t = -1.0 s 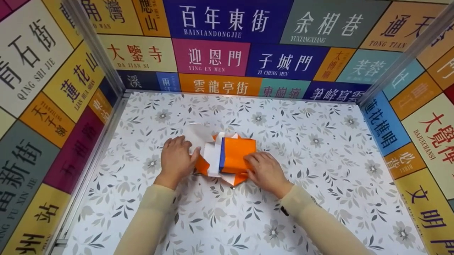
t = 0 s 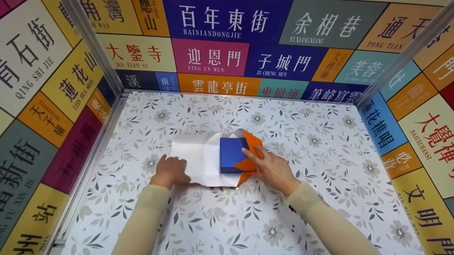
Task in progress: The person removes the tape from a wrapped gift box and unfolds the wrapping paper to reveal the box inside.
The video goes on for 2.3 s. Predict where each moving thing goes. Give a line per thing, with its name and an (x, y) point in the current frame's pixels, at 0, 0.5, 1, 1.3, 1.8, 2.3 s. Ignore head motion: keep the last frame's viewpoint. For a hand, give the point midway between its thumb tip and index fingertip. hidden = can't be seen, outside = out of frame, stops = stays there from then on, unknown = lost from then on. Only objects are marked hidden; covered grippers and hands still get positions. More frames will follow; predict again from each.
right hand: (253, 157) (270, 153) (282, 162) (283, 169) (284, 173) (284, 174)

